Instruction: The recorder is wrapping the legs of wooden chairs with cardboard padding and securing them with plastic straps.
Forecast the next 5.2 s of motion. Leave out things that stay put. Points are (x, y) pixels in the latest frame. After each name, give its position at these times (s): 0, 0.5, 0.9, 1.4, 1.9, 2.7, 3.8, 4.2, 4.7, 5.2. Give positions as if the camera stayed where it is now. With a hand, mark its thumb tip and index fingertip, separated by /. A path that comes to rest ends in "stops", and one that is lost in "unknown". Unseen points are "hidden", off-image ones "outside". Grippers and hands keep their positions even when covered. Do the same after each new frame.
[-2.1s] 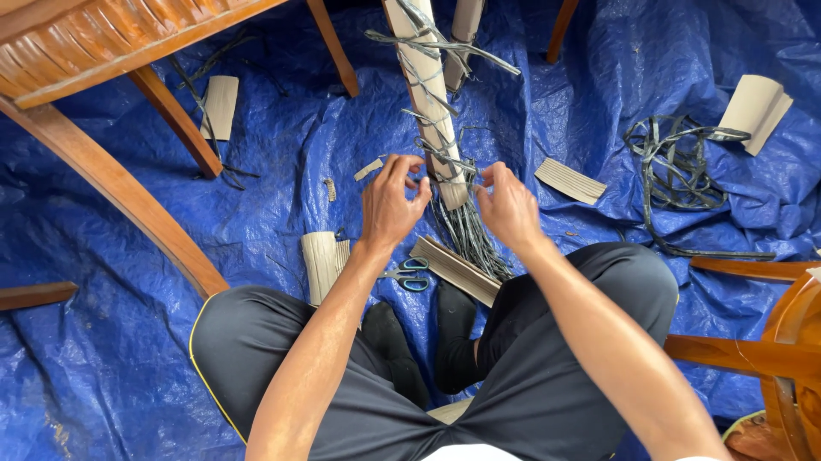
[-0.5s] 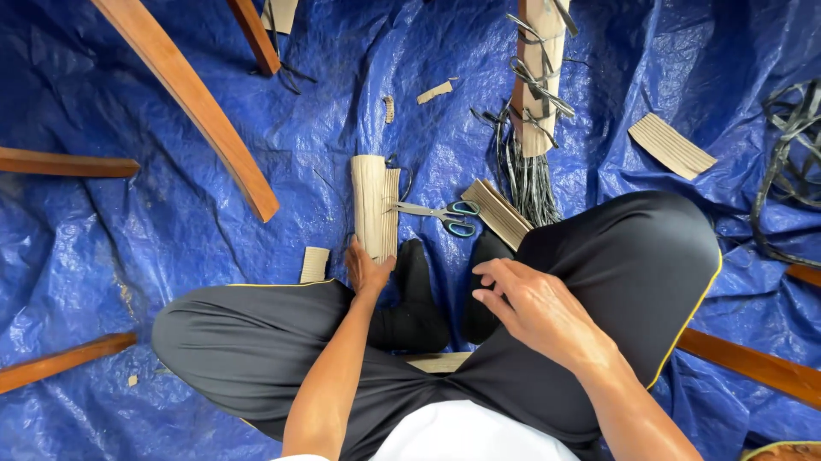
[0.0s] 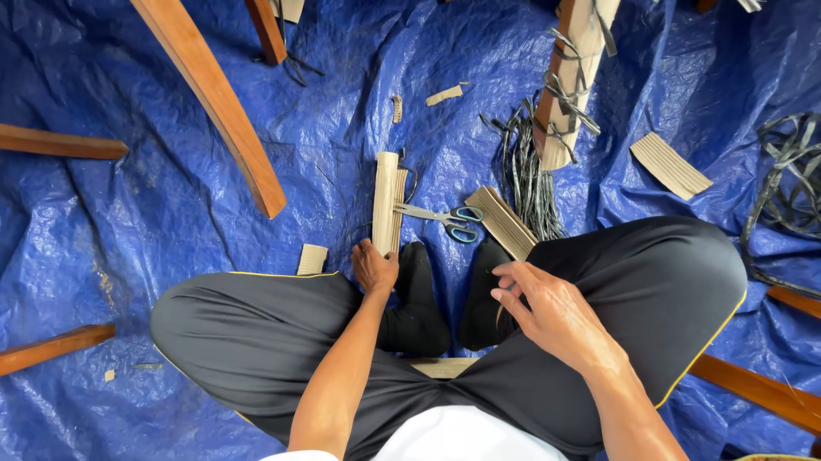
curled corrugated cardboard sheets: (387, 205) (385, 199) (375, 219) (443, 247) (490, 262) (446, 240) (447, 238) (443, 229) (444, 220) (470, 210)
long folded cardboard strip: (502, 223) (502, 223) (502, 223) (502, 223) (502, 223) (502, 223) (527, 232) (501, 230) (485, 248) (488, 232)
left hand: (391, 254)/(370, 246) (394, 244)/(377, 242) (390, 253)/(387, 245) (430, 294)/(447, 279) (451, 294)/(468, 287) (434, 281)/(439, 272) (445, 282)/(446, 273) (450, 280)/(447, 267) (447, 272)/(438, 256) (468, 283)/(451, 244)
right hand: (496, 297)/(499, 276) (494, 293)/(497, 274) (498, 296)/(501, 279) (476, 281)/(457, 277) (515, 244)/(501, 246) (584, 187)/(594, 182) (530, 228)/(533, 217) (498, 211)/(503, 200) (472, 225)/(481, 216) (481, 224)/(486, 211)

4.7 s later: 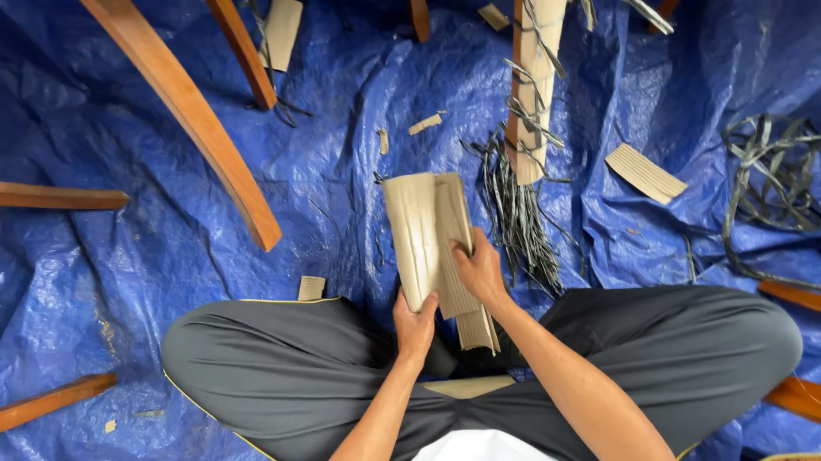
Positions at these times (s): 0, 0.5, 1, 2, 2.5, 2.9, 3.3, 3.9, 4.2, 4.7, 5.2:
curled corrugated cardboard sheets: (423, 242) (449, 229) (449, 232) (707, 296) (570, 237) (558, 231) (594, 217) stops
long folded cardboard strip: (467, 265) (470, 247) (466, 243) (800, 261) (586, 262) (570, 262) (603, 251) stops
teal-handled scissors: (458, 232) (458, 232) (458, 232) (458, 232) (458, 232) (473, 222) (469, 215) (612, 198) (647, 231) (613, 240) (640, 251)
left hand: (434, 291)/(424, 276) (454, 301)/(435, 264) (437, 271)/(431, 271) (471, 309)/(457, 282) (427, 259)/(416, 247) (438, 252)/(427, 246) (423, 260)/(422, 251) (397, 289)/(399, 280) (381, 298)/(383, 288) (391, 299)/(391, 292) (385, 299)/(384, 294)
right hand: (454, 244)/(462, 234) (463, 242)/(467, 229) (460, 239)/(457, 235) (536, 272)/(554, 252) unknown

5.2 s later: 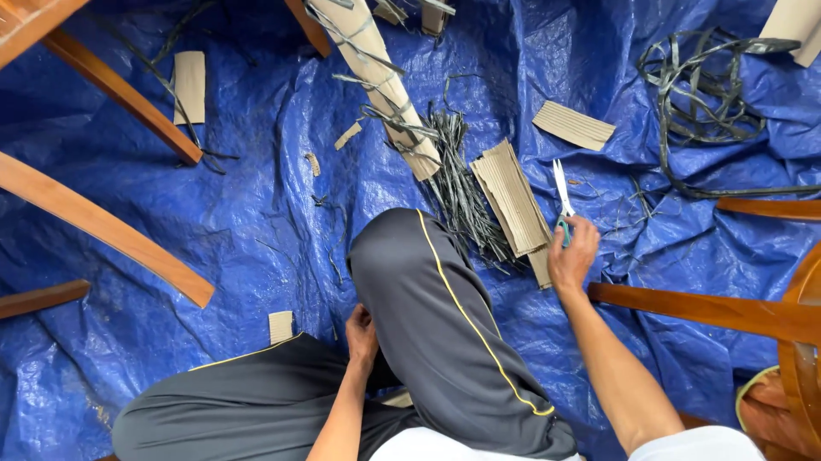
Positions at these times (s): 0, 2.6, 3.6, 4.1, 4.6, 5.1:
long folded cardboard strip: (531, 224) (531, 224) (545, 208) (604, 182) (435, 159) outside
teal-handled scissors: (564, 209) (574, 191) stops
left hand: (379, 311)/(378, 307) (514, 423)/(590, 419) (391, 388)/(427, 369) (378, 403)/(402, 378) (361, 447)/outside (180, 312)/(182, 298)
right hand: (562, 229)/(570, 219) (504, 245)/(506, 228) (584, 237)/(590, 236) (697, 217)/(705, 218) (717, 214)/(680, 178) (275, 224)/(246, 206)

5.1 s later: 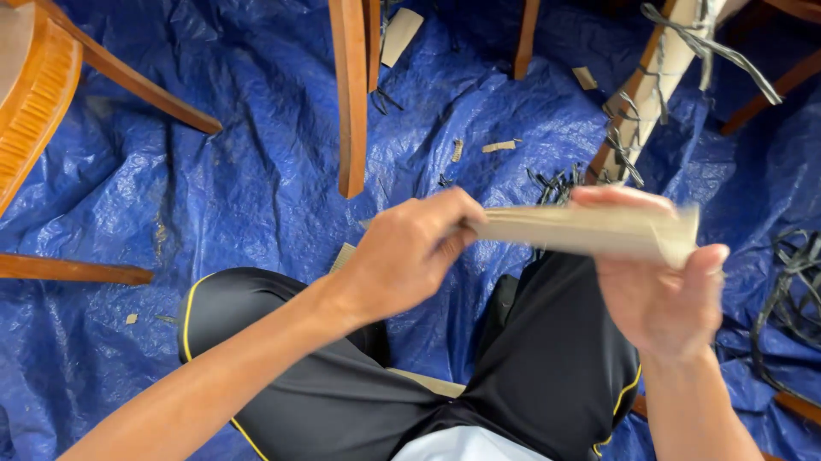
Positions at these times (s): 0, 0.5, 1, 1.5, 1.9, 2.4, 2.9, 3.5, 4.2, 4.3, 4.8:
long folded cardboard strip: (584, 230) (367, 85) (351, 72) (354, 76) (347, 80) (358, 145) (346, 177) (342, 129) (358, 79) (356, 78) (375, 99)
small cardboard strip: (344, 257) (344, 257) (344, 257) (344, 257) (344, 257) (344, 257) (366, 256) (407, 253) (592, 292) (560, 289) (552, 277)
left hand: (468, 233)/(473, 224) (343, 84)/(344, 70) (336, 76)/(313, 40) (357, 78)/(337, 61) (357, 61)/(327, 31) (374, 54)/(361, 47) (365, 56)/(347, 38) (356, 59)/(324, 35) (377, 69)/(339, 37) (384, 69)/(345, 37) (385, 82)/(349, 35)
right hand: (686, 237)/(614, 202) (386, 96)/(386, 94) (364, 93)/(372, 96) (366, 90)/(370, 87) (363, 96)/(364, 91) (370, 165)/(380, 159) (336, 249)/(332, 234) (436, 236)/(424, 224) (601, 328)/(602, 327) (571, 320)/(572, 319) (595, 303)/(612, 299)

